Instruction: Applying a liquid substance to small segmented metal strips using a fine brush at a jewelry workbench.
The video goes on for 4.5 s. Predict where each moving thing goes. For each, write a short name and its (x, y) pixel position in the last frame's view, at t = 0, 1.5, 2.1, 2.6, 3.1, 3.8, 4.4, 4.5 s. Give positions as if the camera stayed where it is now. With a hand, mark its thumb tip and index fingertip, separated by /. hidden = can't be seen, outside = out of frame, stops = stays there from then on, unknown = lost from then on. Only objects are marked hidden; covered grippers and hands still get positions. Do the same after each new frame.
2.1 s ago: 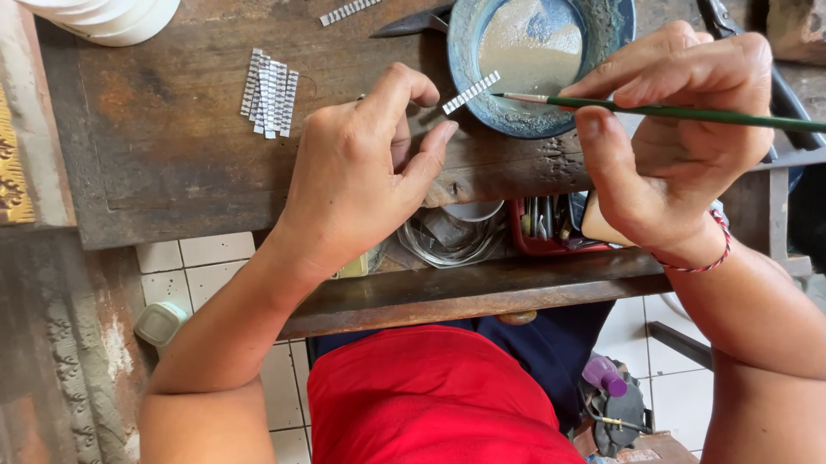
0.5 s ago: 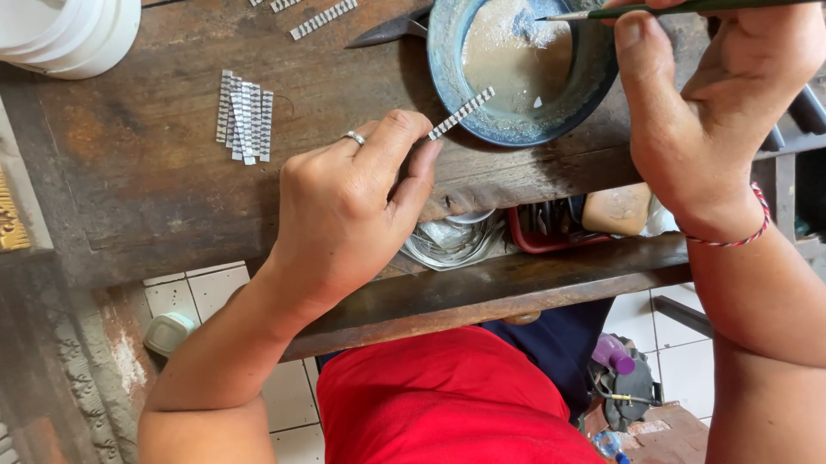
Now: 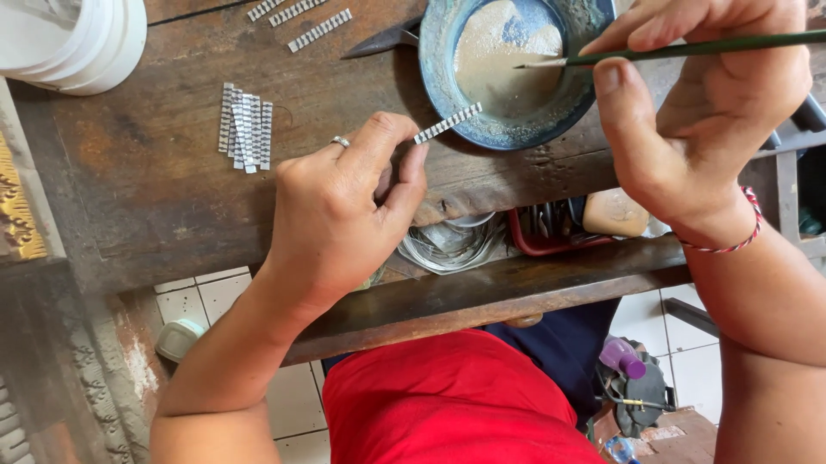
small segmented silver metal strip: (448, 124) (438, 120) (427, 116) (428, 118) (428, 117) (429, 117) (436, 123) (435, 124)
fine green-handled paintbrush: (690, 49) (672, 49) (675, 101) (661, 84) (644, 85) (651, 84) (657, 79) (654, 75)
left hand: (411, 144)/(411, 145) (406, 150)/(403, 144) (393, 135)/(389, 137) (396, 136)/(391, 140) (395, 138)/(391, 138) (396, 137)/(392, 137) (399, 141)/(396, 144) (399, 142)/(396, 143)
right hand: (610, 47)/(668, 30) (624, 47)/(660, 44) (594, 112)/(612, 118) (574, 118)/(633, 79) (558, 108)/(595, 96) (559, 105)/(591, 90) (563, 92)/(587, 94) (566, 83)/(590, 85)

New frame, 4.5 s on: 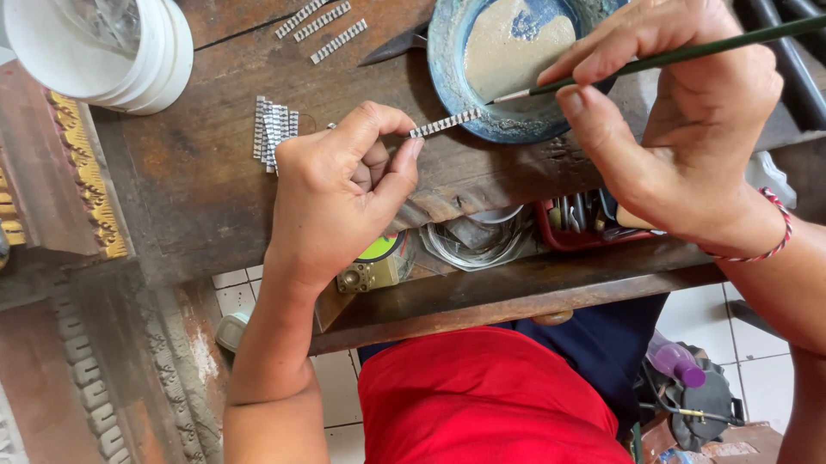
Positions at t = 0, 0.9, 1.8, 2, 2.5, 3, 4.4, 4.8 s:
small segmented silver metal strip: (445, 124) (442, 124) (442, 122) (443, 122) (445, 120) (458, 120) (456, 108) (456, 109)
fine green-handled paintbrush: (663, 61) (654, 69) (657, 93) (654, 95) (664, 76) outside (683, 7) (632, 153)
left hand: (412, 143)/(407, 144) (411, 142)/(406, 145) (411, 144)/(406, 149) (412, 144)/(405, 148) (413, 142)/(406, 147) (428, 148)/(422, 143) (434, 138)/(424, 144) (434, 141)/(422, 148)
right hand: (572, 75)/(597, 76) (557, 85)/(578, 88) (553, 93)/(581, 100) (546, 95)/(573, 102) (580, 77)/(613, 72) outside (626, 27)/(668, 10) (535, 136)/(557, 144)

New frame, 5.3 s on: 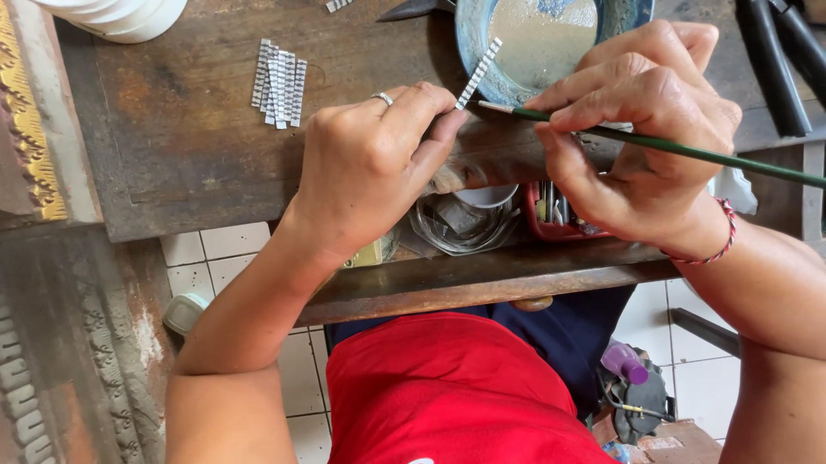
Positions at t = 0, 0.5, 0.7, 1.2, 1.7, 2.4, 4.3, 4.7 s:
fine green-handled paintbrush: (648, 142) (646, 141) (645, 143) (646, 144) (647, 143) (645, 144) outside (657, 90)
right hand: (544, 113)/(568, 120) (540, 110)/(561, 121) (539, 111)/(557, 121) (537, 114)/(551, 122) (540, 113)/(550, 122) (537, 118)/(546, 123) outside (565, 85)/(596, 87)

